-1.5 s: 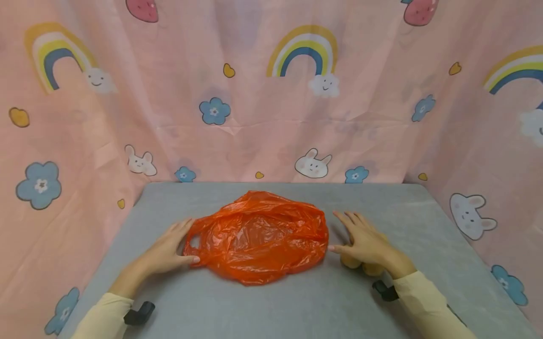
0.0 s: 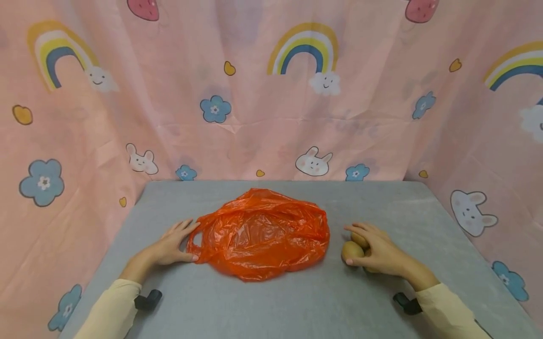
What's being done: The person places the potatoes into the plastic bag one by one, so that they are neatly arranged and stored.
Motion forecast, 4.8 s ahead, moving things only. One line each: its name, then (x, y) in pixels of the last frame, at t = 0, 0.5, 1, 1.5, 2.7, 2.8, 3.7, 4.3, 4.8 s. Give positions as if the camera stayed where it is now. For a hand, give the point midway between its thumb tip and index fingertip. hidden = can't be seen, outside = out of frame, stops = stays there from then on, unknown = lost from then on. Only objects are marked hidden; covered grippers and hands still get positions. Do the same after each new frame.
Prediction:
round yellow-brown potato: (352, 253) (352, 253) (352, 253) (351, 254) (351, 248) (350, 246) (344, 231) (323, 223) (306, 219)
right hand: (351, 242) (353, 250) (354, 249) (353, 251) (353, 246) (353, 245) (347, 228) (327, 222) (310, 219)

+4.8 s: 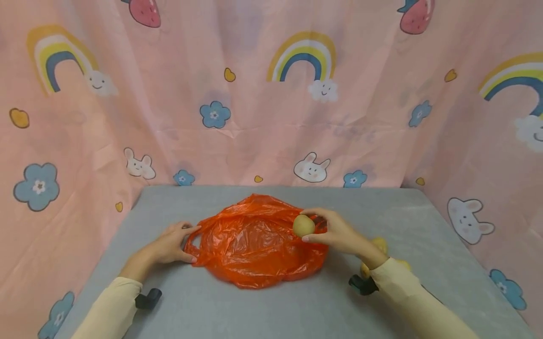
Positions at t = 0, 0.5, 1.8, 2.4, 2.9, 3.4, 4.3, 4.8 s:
round yellow-brown potato: (304, 226) (284, 213) (232, 224) (216, 235) (211, 236) stops
right hand: (308, 225) (288, 212) (237, 223) (222, 233) (216, 234) stops

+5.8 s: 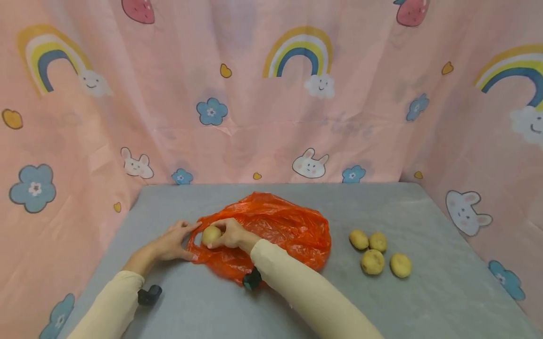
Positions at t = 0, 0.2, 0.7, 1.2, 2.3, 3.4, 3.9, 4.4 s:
right hand: (217, 236) (218, 235) (220, 229) (236, 221) (295, 211) (352, 217) (362, 231) (362, 237)

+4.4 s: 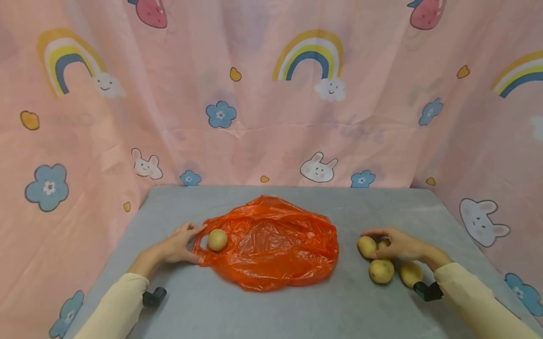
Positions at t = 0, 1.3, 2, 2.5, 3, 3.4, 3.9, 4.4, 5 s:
oval pale yellow potato: (367, 247) (365, 233) (337, 225) (320, 225) (292, 236) (263, 240) (239, 249) (236, 244) (236, 241)
right hand: (371, 243) (369, 230) (341, 223) (324, 223) (297, 234) (269, 237) (245, 247) (242, 241) (242, 239)

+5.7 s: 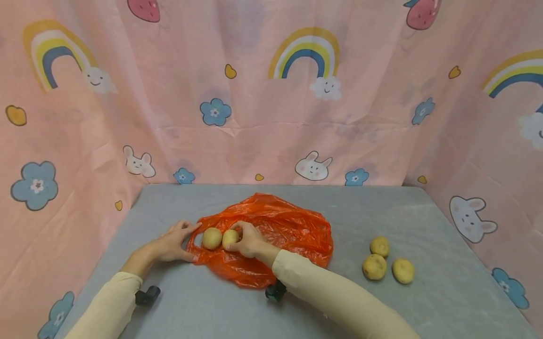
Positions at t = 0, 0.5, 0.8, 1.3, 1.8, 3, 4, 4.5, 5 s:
right hand: (237, 238) (237, 237) (236, 237) (237, 238) (236, 237) (250, 231) (288, 230) (324, 229) (343, 227)

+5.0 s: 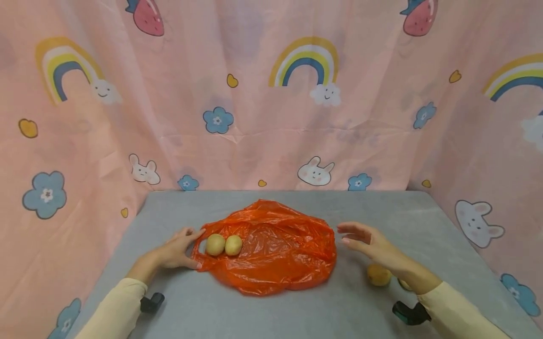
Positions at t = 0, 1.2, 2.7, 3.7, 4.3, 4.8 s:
large speckled yellow potato: (378, 274) (378, 274) (378, 274) (365, 257) (330, 244) (302, 241)
right hand: (346, 232) (380, 256) (385, 270) (370, 253) (337, 241) (309, 239)

